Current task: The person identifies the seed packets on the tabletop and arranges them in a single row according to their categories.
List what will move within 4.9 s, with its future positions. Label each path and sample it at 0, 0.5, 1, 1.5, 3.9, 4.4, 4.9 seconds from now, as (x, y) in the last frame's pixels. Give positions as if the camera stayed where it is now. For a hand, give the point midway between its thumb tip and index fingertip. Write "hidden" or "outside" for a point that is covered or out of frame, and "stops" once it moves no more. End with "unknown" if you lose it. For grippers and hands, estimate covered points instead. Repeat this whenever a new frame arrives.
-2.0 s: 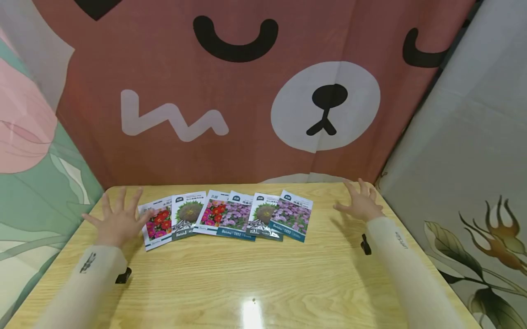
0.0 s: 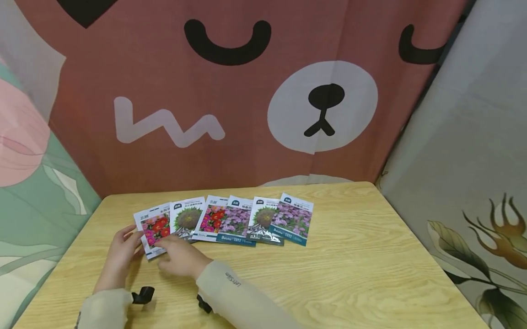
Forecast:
red and yellow flower seed packet: (156, 229) (153, 227) (152, 225) (158, 235) (147, 285) stops
right hand: (158, 252) (156, 253) (165, 246) (185, 239) (173, 285) (173, 285) (175, 279)

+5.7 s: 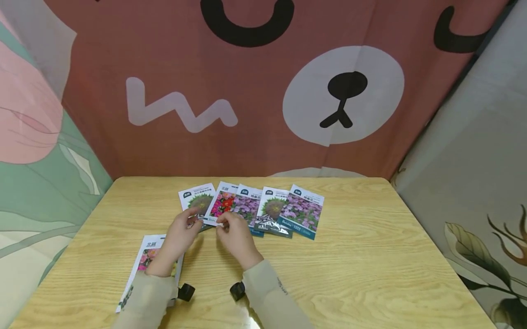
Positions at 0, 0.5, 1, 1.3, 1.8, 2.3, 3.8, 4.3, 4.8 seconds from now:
red and yellow flower seed packet: (223, 205) (224, 204) (224, 204) (219, 205) (210, 204) (215, 212) (208, 258) (207, 258) (199, 265)
left hand: (201, 215) (204, 216) (206, 215) (206, 217) (198, 214) (196, 214) (190, 250) (189, 249) (180, 251)
right hand: (219, 226) (216, 224) (221, 225) (220, 224) (221, 222) (238, 206) (230, 226) (230, 225) (223, 234)

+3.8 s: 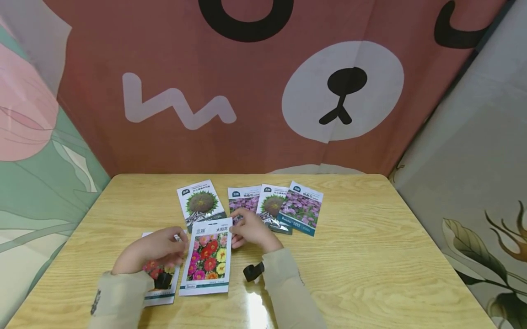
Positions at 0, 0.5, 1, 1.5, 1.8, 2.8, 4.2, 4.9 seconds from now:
red and yellow flower seed packet: (208, 256) (207, 255) (198, 262) stops
left hand: (189, 248) (189, 246) (180, 249) (180, 251) (180, 252) (180, 250) (188, 212) (187, 207)
right hand: (230, 223) (230, 222) (222, 231) (222, 233) (222, 233) (221, 231) (225, 216) (224, 216)

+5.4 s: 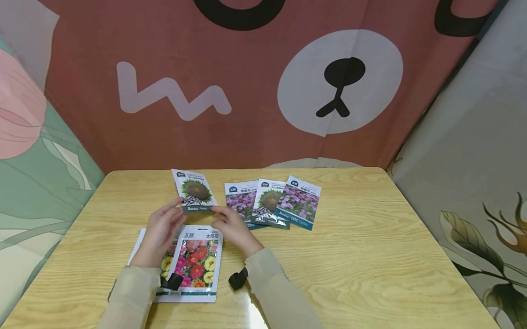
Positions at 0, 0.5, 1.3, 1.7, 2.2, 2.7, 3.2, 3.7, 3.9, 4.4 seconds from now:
sunflower seed packet: (195, 191) (197, 183) (225, 197) (230, 212) (232, 231) (237, 249) (237, 261) stops
left hand: (182, 204) (181, 200) (201, 207) (206, 215) (212, 228) (218, 244) (218, 253) (218, 257) stops
right hand: (213, 214) (220, 207) (249, 191) (253, 195) (257, 211) (263, 228) (263, 241) stops

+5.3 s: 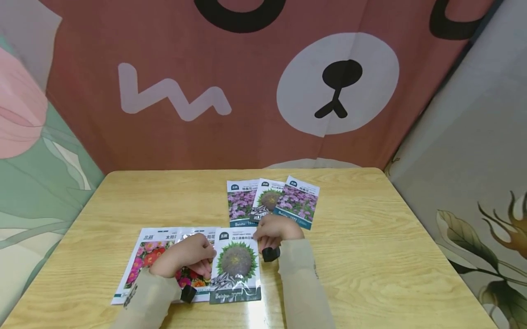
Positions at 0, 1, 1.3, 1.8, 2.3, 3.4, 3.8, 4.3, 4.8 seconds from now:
sunflower seed packet: (269, 201) (269, 201) (269, 201) (269, 201) (268, 203) (261, 208) (266, 217) (275, 228) (276, 246)
left hand: (217, 260) (229, 213) (231, 202) (247, 210) (255, 211) (246, 216) (249, 229) (253, 238) (256, 249)
right hand: (258, 241) (282, 207) (293, 206) (292, 225) (292, 227) (287, 225) (287, 220) (296, 218) (296, 232)

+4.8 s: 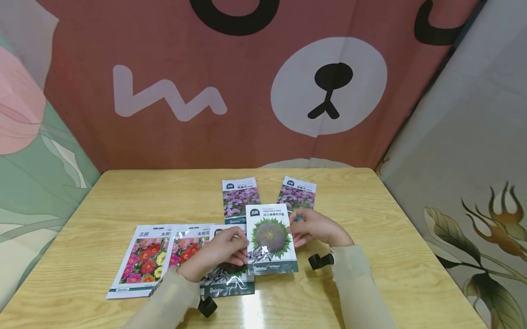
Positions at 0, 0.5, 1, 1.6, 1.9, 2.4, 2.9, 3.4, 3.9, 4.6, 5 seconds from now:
sunflower seed packet: (270, 238) (271, 250) (272, 257) stops
left hand: (250, 244) (252, 253) (254, 261) (255, 262) (253, 262) (253, 264) (253, 262) (253, 261) (243, 235) (222, 209) (227, 209)
right hand: (290, 228) (290, 239) (290, 244) (291, 245) (289, 244) (289, 244) (289, 244) (288, 243) (287, 241) (283, 212) (274, 208)

